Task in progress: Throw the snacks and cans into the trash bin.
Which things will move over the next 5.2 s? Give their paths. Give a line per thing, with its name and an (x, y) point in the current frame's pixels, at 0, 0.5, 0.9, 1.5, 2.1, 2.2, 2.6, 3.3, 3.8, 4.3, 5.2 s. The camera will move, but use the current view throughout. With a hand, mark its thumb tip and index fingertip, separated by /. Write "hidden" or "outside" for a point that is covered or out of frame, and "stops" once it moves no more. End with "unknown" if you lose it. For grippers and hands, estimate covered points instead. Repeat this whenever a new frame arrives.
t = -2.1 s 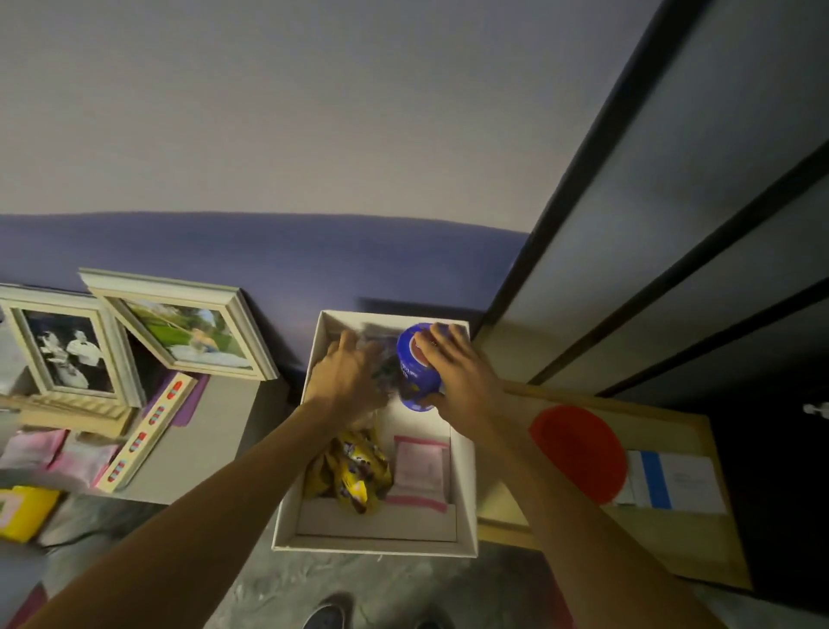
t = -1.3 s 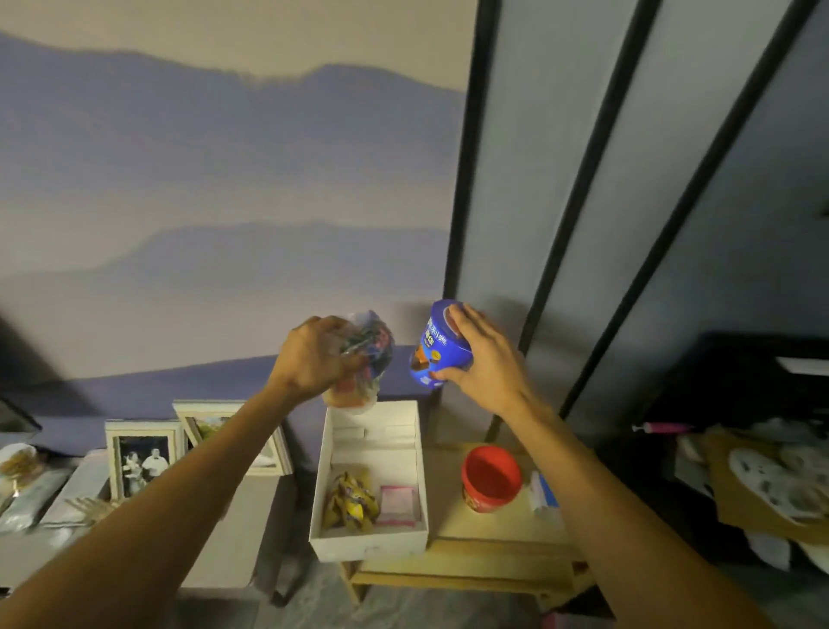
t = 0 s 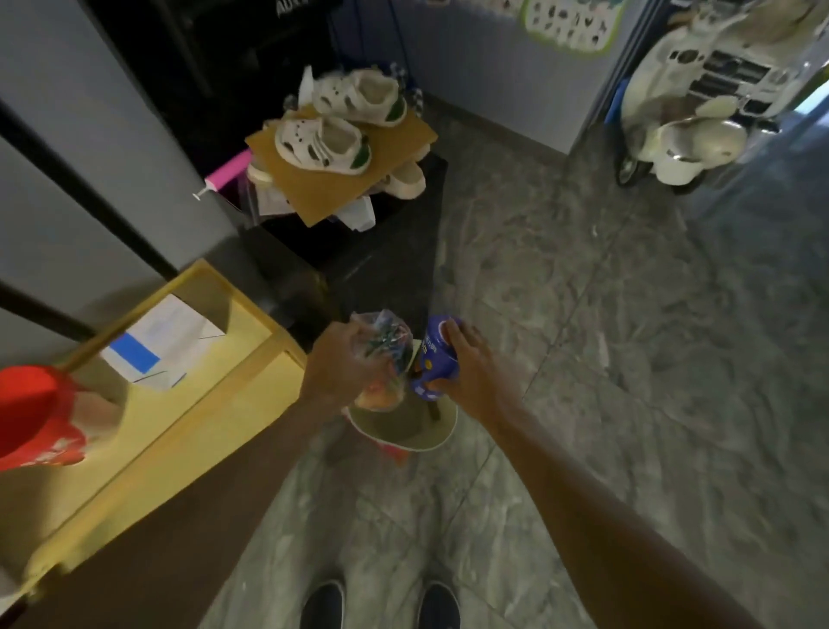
blue snack can: (435, 357) (421, 406) (412, 406) stops
clear plastic snack bag: (382, 359) (383, 400) (380, 410) stops
left hand: (394, 352)/(375, 339) (390, 394)/(383, 372) (378, 351)/(357, 312) unknown
right hand: (424, 386)/(449, 321) (412, 415)/(429, 376) (417, 361)/(457, 318) unknown

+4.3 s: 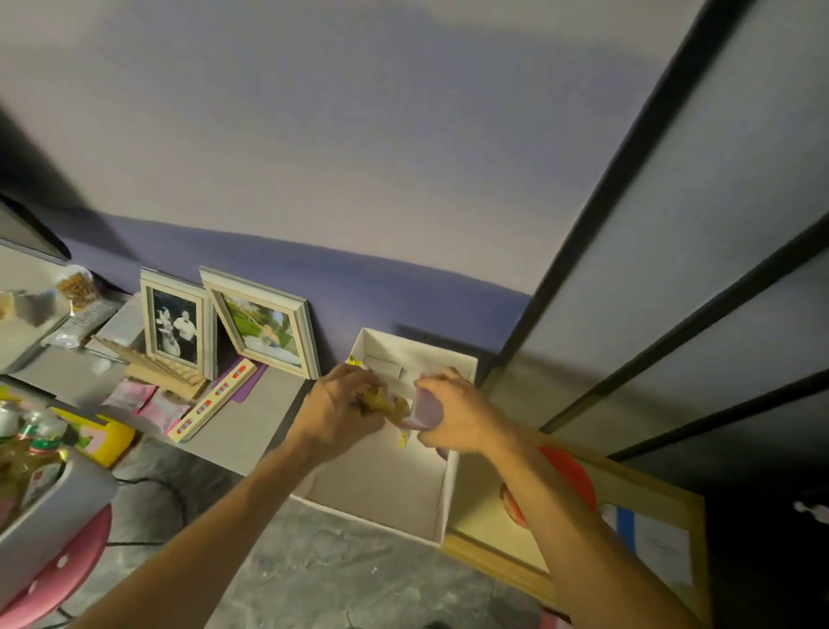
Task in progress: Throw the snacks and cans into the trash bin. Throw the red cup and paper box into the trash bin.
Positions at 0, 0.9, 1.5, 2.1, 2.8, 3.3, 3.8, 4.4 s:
yellow snack packets: (376, 399) (483, 170) hidden outside outside outside stops
pink snack packet: (425, 410) outside hidden outside outside outside stops
left hand: (381, 422)/(384, 390) (503, 242)/(540, 98) unknown
right hand: (420, 440)/(418, 387) (736, 372)/outside unknown

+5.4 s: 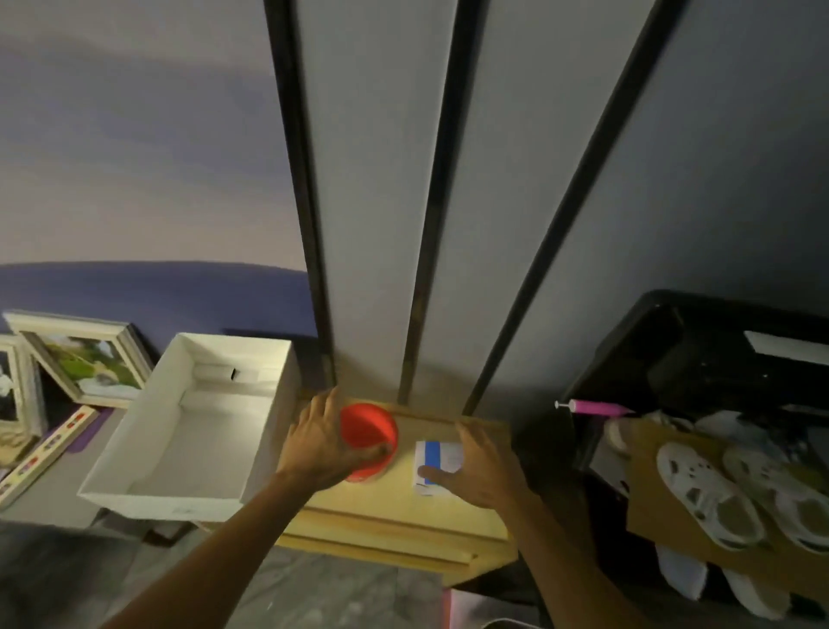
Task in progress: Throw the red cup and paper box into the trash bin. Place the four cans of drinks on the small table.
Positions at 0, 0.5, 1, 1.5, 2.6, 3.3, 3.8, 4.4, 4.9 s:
red cup: (367, 440) (367, 436) (382, 355) (642, 471) outside outside outside hidden hidden
white and blue paper box: (440, 467) (440, 470) (496, 388) (796, 605) outside outside outside hidden hidden
left hand: (394, 450)/(345, 386) (398, 469)/(349, 405) (407, 403)/(366, 306) (672, 583)/(636, 378) outside/(521, 618) outside/(570, 627) outside unknown
right hand: (416, 463)/(456, 419) (419, 492)/(451, 442) (474, 406)/(528, 362) (762, 615)/outside outside outside unknown

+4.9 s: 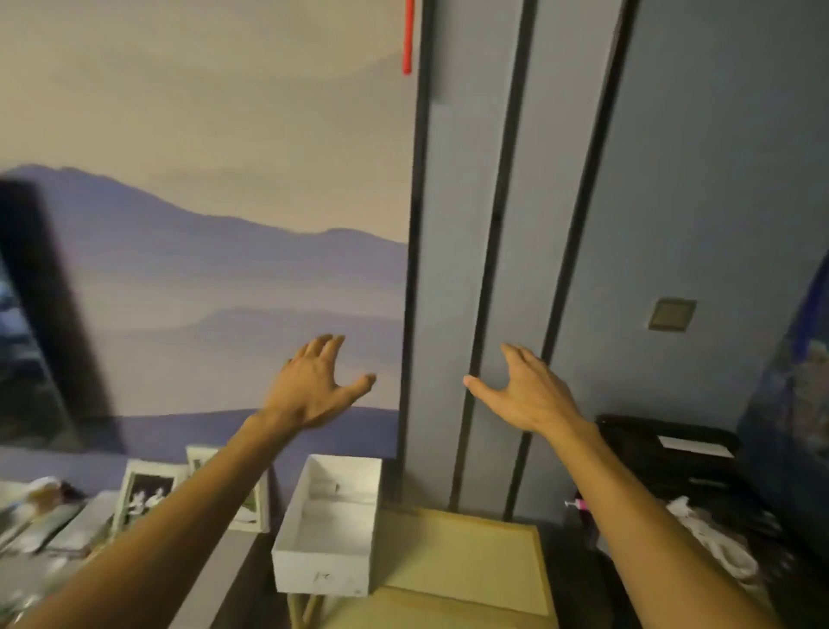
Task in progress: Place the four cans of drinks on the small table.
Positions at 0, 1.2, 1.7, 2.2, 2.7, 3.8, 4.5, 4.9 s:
four-pack of red drink cans: hidden outside outside outside outside outside (316, 449) (421, 436)
left hand: (374, 372)/(344, 334) outside outside outside outside outside (286, 445)/(292, 405) (394, 437)/(392, 408)
right hand: (465, 377)/(507, 338) outside outside outside outside (22, 422)/(65, 390) (352, 467)/(381, 429) (452, 452)/(471, 422)

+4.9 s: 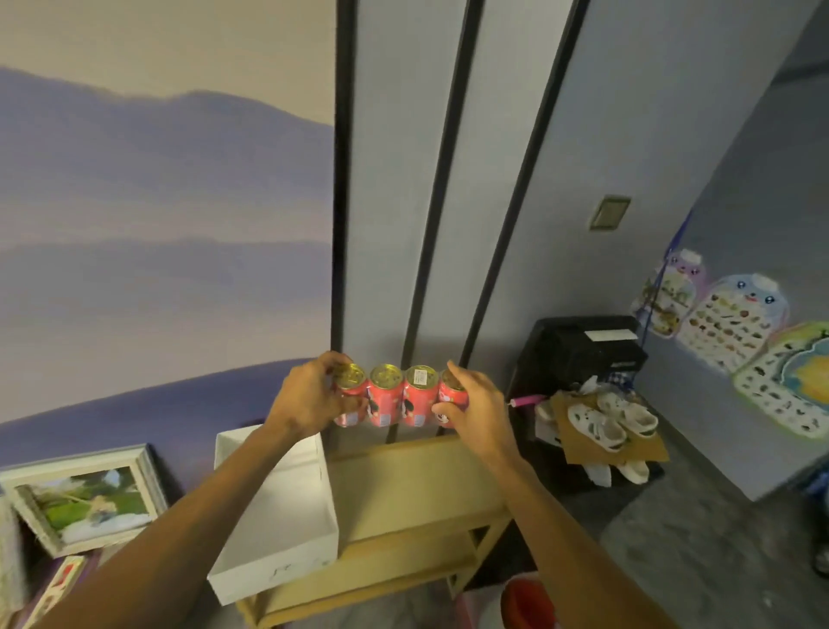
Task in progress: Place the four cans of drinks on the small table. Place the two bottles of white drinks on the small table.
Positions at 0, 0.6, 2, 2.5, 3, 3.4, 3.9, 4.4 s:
four-pack of red drink cans: (402, 396) (390, 418) (382, 457) stops
left hand: (366, 405)/(351, 367) (369, 430)/(352, 407) (370, 372)/(343, 351) (370, 292)/(330, 263) (253, 393)/(157, 342) unknown
right hand: (441, 406)/(454, 365) (410, 425)/(416, 401) (421, 375)/(438, 346) (464, 298)/(490, 262) (405, 341)/(424, 275) outside outside outside

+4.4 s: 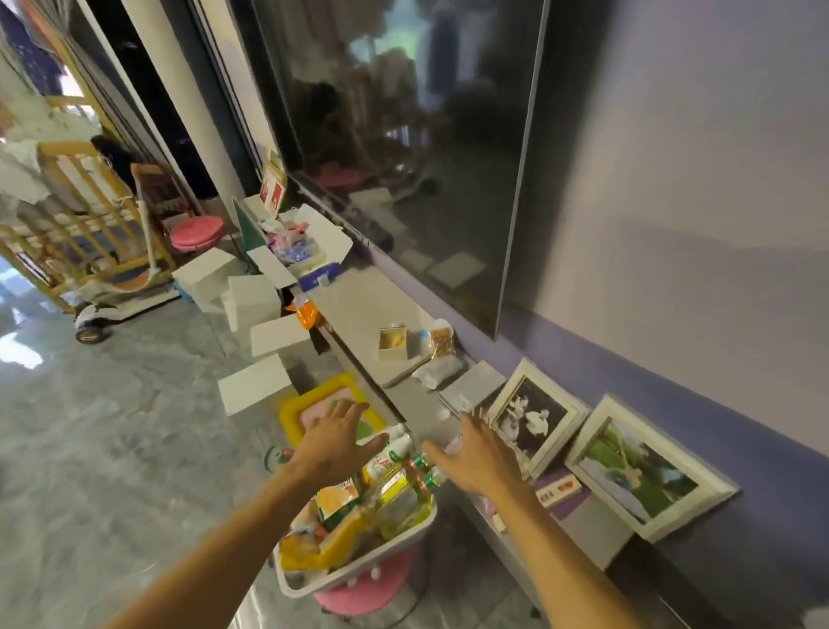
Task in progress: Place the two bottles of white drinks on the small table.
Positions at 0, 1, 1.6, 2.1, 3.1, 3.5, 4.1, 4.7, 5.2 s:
white drink bottle: (385, 438) (379, 442) (363, 383) (437, 338) hidden outside outside outside outside
white drink bottle: (389, 455) (385, 459) (391, 399) (492, 401) hidden hidden outside outside outside
left hand: (390, 432)/(367, 403) (393, 437)/(391, 429) (369, 392)/(371, 371) (461, 354)/(476, 301) unknown
right hand: (423, 439)/(461, 410) (389, 441)/(406, 446) (384, 398)/(401, 389) (494, 389)/(538, 379) unknown

